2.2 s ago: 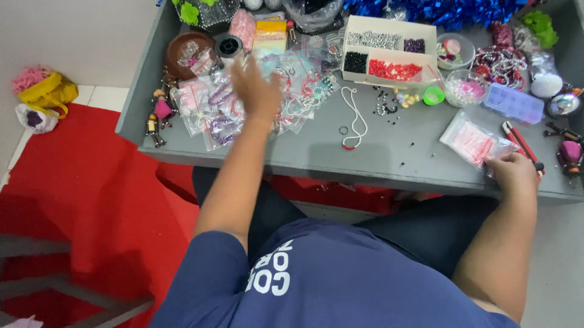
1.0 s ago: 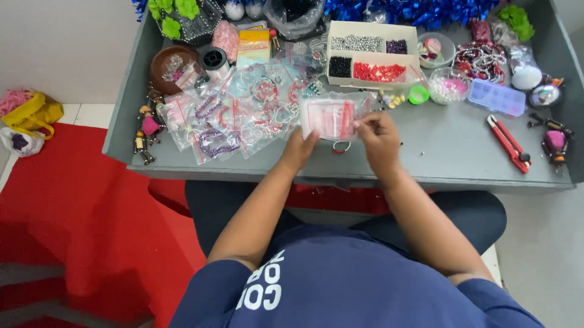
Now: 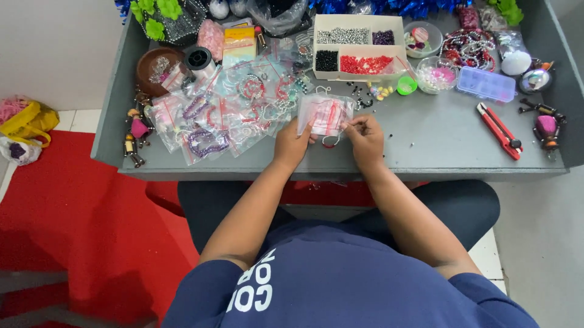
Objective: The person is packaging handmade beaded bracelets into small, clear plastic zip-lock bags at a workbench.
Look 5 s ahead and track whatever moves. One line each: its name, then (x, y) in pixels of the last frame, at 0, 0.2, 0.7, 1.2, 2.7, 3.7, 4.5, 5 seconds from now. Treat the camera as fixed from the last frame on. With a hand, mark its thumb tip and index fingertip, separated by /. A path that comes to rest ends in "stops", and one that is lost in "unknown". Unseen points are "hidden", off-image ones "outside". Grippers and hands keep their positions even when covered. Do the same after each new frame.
stack of clear zip-lock bags with red strips: (325, 115) (325, 116) (325, 120) (330, 122) (328, 123) (328, 124) (464, 119) (465, 119)
larger clear plastic bag: hidden hidden hidden hidden hidden (343, 125) (471, 124) (573, 107)
left hand: (311, 121)/(312, 129) (309, 123)/(309, 129) (311, 128)/(314, 131) (320, 133)/(319, 131) (315, 119)/(314, 128) (306, 121)/(307, 123) stops
right hand: (343, 123)/(350, 122) (346, 125)/(342, 122) (341, 126)/(344, 120) (345, 124)/(346, 124) (352, 125)/(354, 121) (351, 123)/(368, 125) (491, 132)/(505, 137) outside

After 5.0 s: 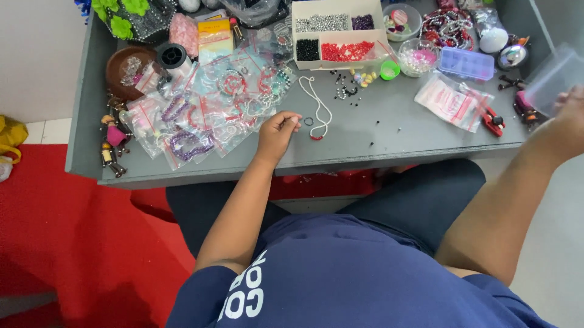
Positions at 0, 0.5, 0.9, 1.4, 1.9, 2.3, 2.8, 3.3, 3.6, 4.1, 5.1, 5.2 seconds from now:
larger clear plastic bag: (554, 80) (437, 104) (440, 107) (440, 107) hidden hidden hidden hidden hidden hidden hidden hidden
small clear zip-lock bag: hidden hidden hidden (303, 136) (305, 129) (308, 129) (313, 125) (313, 111) (312, 110) (312, 111) (313, 123) (308, 127)
left hand: (294, 118)/(301, 118) (295, 121)/(303, 120) (299, 121)/(306, 121) (301, 124)/(306, 108) (284, 108)/(286, 108) (305, 127)/(304, 120) (311, 126)/(313, 127) (309, 128)/(305, 132) (308, 128)/(305, 134) (308, 129)/(306, 134) (313, 129)/(315, 127) (314, 133)/(312, 122)
right hand: (581, 88)/(563, 95) (454, 104)/(459, 117) (472, 92)/(481, 103) (308, 119)/(309, 118) (320, 118)/(320, 114) (325, 115)/(328, 113) (310, 129)/(314, 127) (315, 126)/(320, 127) (314, 127)/(319, 129) (314, 130)/(317, 130) (313, 124)/(310, 125) (317, 124)/(316, 121)

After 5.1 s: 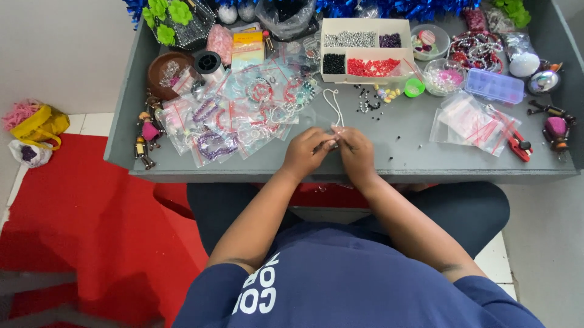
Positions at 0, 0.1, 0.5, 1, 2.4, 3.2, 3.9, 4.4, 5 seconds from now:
small clear zip-lock bag: (334, 133) (329, 137) (333, 131) (326, 131) (297, 122) (321, 126) (327, 123) (326, 141) (320, 146)
left hand: (333, 139)/(335, 137) (335, 143)/(333, 132) (322, 132)/(320, 122) (321, 132)/(321, 130) (291, 129)/(299, 118) (313, 127)/(311, 135) (313, 132)/(318, 132) (317, 126)/(321, 126) (313, 125)/(318, 133)
right hand: (334, 134)/(331, 135) (338, 134)/(337, 132) (342, 137)/(343, 120) (328, 140)/(331, 119) (299, 123)/(306, 123) (306, 148)/(322, 138) (354, 119)/(349, 124) (344, 121)/(343, 122) (323, 136)/(326, 128)

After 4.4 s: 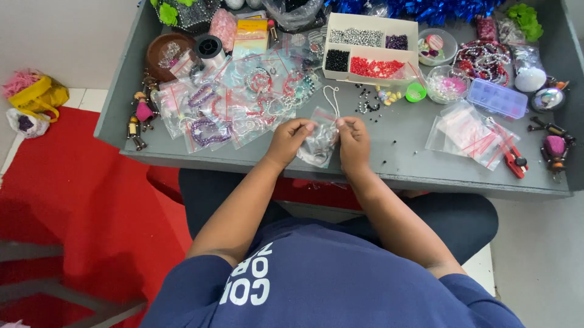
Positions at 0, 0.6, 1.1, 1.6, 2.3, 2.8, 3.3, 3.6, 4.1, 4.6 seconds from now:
small clear zip-lock bag: (320, 139) (314, 144) (318, 147) (318, 150) (319, 152) (318, 153) (319, 157) (317, 155) (317, 149) (320, 152)
left hand: (312, 124)/(317, 123) (309, 122)/(314, 130) (314, 129)/(311, 133) (311, 124)/(315, 126) (308, 126)/(311, 131) (309, 128)/(311, 132) (316, 135)/(316, 134) (314, 131)/(315, 133) (307, 124)/(310, 127) (313, 129)/(313, 128)
right hand: (341, 121)/(340, 122) (318, 134)/(322, 127) (327, 128)/(325, 129) (327, 129)/(326, 132) (328, 130)/(327, 134) (319, 133)/(320, 130) (320, 136)/(322, 133) (321, 135)/(320, 134) (330, 129)/(328, 130) (327, 129)/(326, 130)

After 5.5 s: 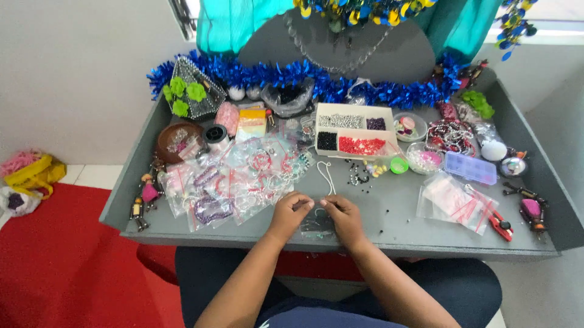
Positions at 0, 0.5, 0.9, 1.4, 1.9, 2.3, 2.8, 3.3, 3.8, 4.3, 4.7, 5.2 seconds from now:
small clear zip-lock bag: (317, 220) (319, 222) (324, 213) (324, 209) (286, 179) (294, 173) hidden hidden hidden hidden hidden hidden
small clear zip-lock bag: hidden hidden hidden hidden hidden hidden (442, 197) (332, 207) (336, 221) (330, 229) (353, 210) (326, 211)
left hand: (314, 201)/(312, 201) (315, 202)/(313, 202) (309, 199)/(309, 200) (316, 201)/(316, 198) (278, 175)/(283, 177) (298, 192)/(287, 172) (314, 209)/(319, 206) (319, 206)/(327, 201) (334, 223)/(336, 215) (331, 231)/(330, 233) (324, 219)/(317, 205) (332, 229)/(330, 220)
right hand: (323, 200)/(322, 203) (324, 201)/(324, 202) (335, 193)/(333, 196) (341, 193)/(337, 191) (376, 182)/(375, 178) (446, 205)/(455, 198) (452, 202)/(456, 200) (333, 212)/(329, 211) (349, 217)/(339, 216) (333, 218)/(331, 214) (368, 199)/(371, 204) (327, 229)/(328, 226)

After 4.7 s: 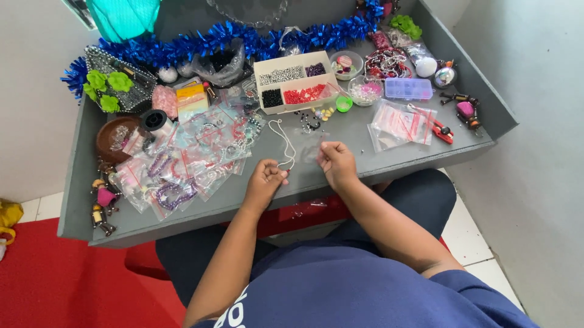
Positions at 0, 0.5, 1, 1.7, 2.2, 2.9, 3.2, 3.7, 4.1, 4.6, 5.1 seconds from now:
small clear zip-lock bag: (311, 158) (287, 166) (290, 160) (285, 159) (288, 161) (292, 167) (290, 166) (280, 158) (283, 162) (287, 174) (290, 167)
left hand: (286, 174)/(277, 163) (296, 180)/(293, 173) (292, 177)/(291, 176) (288, 177)/(288, 182) (289, 176)/(287, 181) (289, 175)/(288, 180) (287, 177)/(286, 179) (272, 167)/(260, 156) (273, 168)/(271, 170) (284, 176)/(284, 168) (277, 170)/(285, 176)
right hand: (322, 143)/(326, 147) (292, 183)/(292, 179) (294, 182)/(296, 180) (291, 181)/(286, 174) (294, 174)/(290, 173) (299, 167)/(298, 167) (297, 169)/(295, 173) (288, 167)/(292, 151) (297, 168)/(299, 149) (296, 168)/(300, 156) (296, 163)/(305, 156)

